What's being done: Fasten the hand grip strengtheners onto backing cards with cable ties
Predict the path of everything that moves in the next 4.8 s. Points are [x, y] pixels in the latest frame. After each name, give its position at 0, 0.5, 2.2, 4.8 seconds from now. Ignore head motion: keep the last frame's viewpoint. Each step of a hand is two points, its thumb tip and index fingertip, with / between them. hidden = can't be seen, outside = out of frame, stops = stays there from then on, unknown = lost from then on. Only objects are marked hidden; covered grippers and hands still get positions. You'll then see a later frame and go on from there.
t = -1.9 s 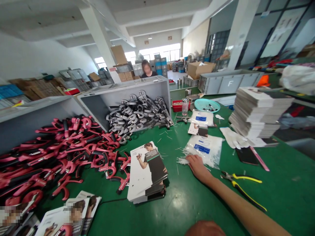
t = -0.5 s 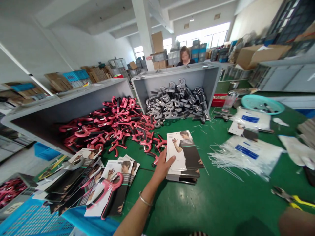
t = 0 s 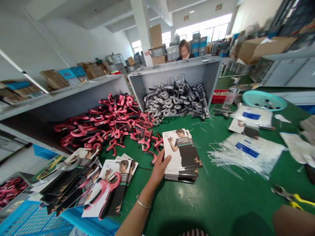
printed backing card: [181, 150] [180, 150] [185, 160] [167, 166]
stack of backing cards: [181, 165] [181, 165] [189, 187] [189, 183]
white cable tie: hidden hidden [226, 177] [160, 158]
left hand: [170, 156]/[168, 147] [170, 156]/[167, 147] [173, 164]/[168, 153] [161, 164]/[161, 165]

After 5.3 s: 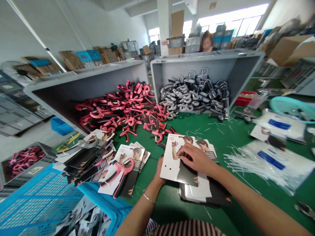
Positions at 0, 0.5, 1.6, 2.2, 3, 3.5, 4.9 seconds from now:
printed backing card: [179, 161] [177, 159] [186, 153] [181, 168] [181, 168] [181, 168] [188, 163]
white cable tie: hidden hidden [243, 175] [187, 142] [175, 152] [175, 151] hidden
left hand: [178, 161]/[177, 158] [168, 153]/[173, 149] [172, 159]/[175, 156] [170, 160]/[173, 153] [171, 172]/[173, 171] [176, 161]/[175, 155] [171, 154]/[172, 151]
right hand: [184, 156]/[179, 156] [181, 158]/[179, 156] [247, 181]/[249, 183] [181, 144]/[182, 145] [179, 150]/[177, 151] [178, 150]/[177, 151] [196, 138]/[193, 139]

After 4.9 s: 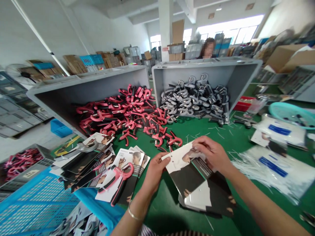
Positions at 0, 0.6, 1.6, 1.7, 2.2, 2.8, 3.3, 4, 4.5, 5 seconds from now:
printed backing card: [188, 168] [197, 173] [201, 176] [203, 178] [201, 175] stops
pink and black hand grip: [174, 141] [174, 141] [202, 170] [204, 172] [204, 171] [204, 170] [202, 171] [203, 171] [202, 173] [198, 169]
white cable tie: hidden [202, 177] hidden hidden [200, 161] [201, 164] [200, 164] [199, 163] hidden hidden
left hand: [171, 159]/[172, 156] [185, 187]/[181, 173] [188, 174]/[193, 160] [186, 168]/[191, 156] [200, 162]/[202, 162] [200, 163]/[204, 163] [199, 164]/[202, 164] [201, 164]/[201, 167] [207, 199]/[196, 178] [182, 189]/[189, 190]
right hand: [196, 143]/[193, 144] [176, 136]/[172, 138] [210, 172]/[212, 175] [213, 176]/[212, 170] [203, 164]/[202, 168] [203, 170]/[202, 172] [202, 169]/[201, 172] [202, 166]/[199, 164] [209, 176]/[205, 175] [200, 187]/[195, 185]

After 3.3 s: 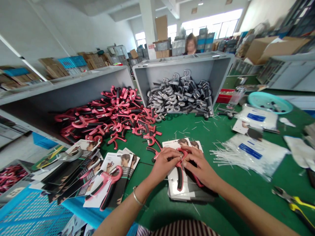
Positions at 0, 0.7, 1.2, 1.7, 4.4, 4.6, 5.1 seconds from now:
pink and black hand grip: [182, 164] [182, 164] [181, 166] [179, 163] [181, 170] [178, 170] [177, 170]
left hand: [181, 158]/[184, 157] [182, 158]/[183, 161] [189, 189]/[178, 172] [167, 184]/[173, 183] [172, 182]/[171, 184] [171, 185]/[174, 186] [172, 183]/[174, 184]
right hand: [184, 162]/[184, 166] [184, 159]/[182, 158] [190, 168]/[187, 167] [184, 179]/[180, 178] [181, 183]/[178, 185] [181, 186]/[181, 187] [181, 183]/[182, 188]

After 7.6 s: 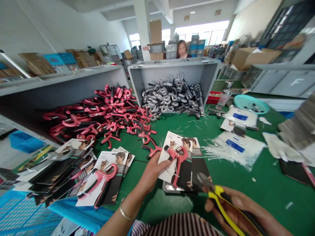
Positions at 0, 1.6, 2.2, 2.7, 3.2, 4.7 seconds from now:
printed backing card: [175, 161] [165, 141] [157, 134] [124, 150] [89, 169] [90, 168]
pink and black hand grip: [177, 157] [166, 140] [161, 137] [126, 151] [87, 167] [93, 163]
yellow-handled cutting pliers: [215, 191] [192, 182] [177, 163] [200, 173] [228, 189] [227, 183]
left hand: [170, 161]/[170, 154] [161, 148]/[159, 145] [160, 151]/[154, 145] unknown
right hand: [232, 199]/[208, 194] [198, 181]/[184, 166] [178, 171]/[178, 157] [200, 179]/[197, 166] [226, 183]/[226, 173] [213, 142]/[215, 144]

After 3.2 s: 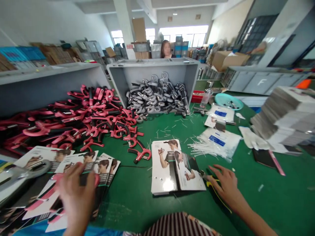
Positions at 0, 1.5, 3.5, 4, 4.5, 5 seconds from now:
pink and black hand grip: [59, 182] [67, 176] stops
printed backing card: [190, 172] [190, 172] [142, 172] [143, 172] [145, 173] [142, 173]
white cable tie: hidden [197, 137] [145, 161] [143, 162] [144, 164] [143, 167]
left hand: [111, 170]/[108, 164] [137, 160]/[137, 155] unknown
right hand: [210, 177]/[210, 168] [198, 139]/[200, 140] [146, 163]/[146, 164] [146, 163]/[146, 164] [147, 163]/[145, 164] [145, 170]/[145, 171]

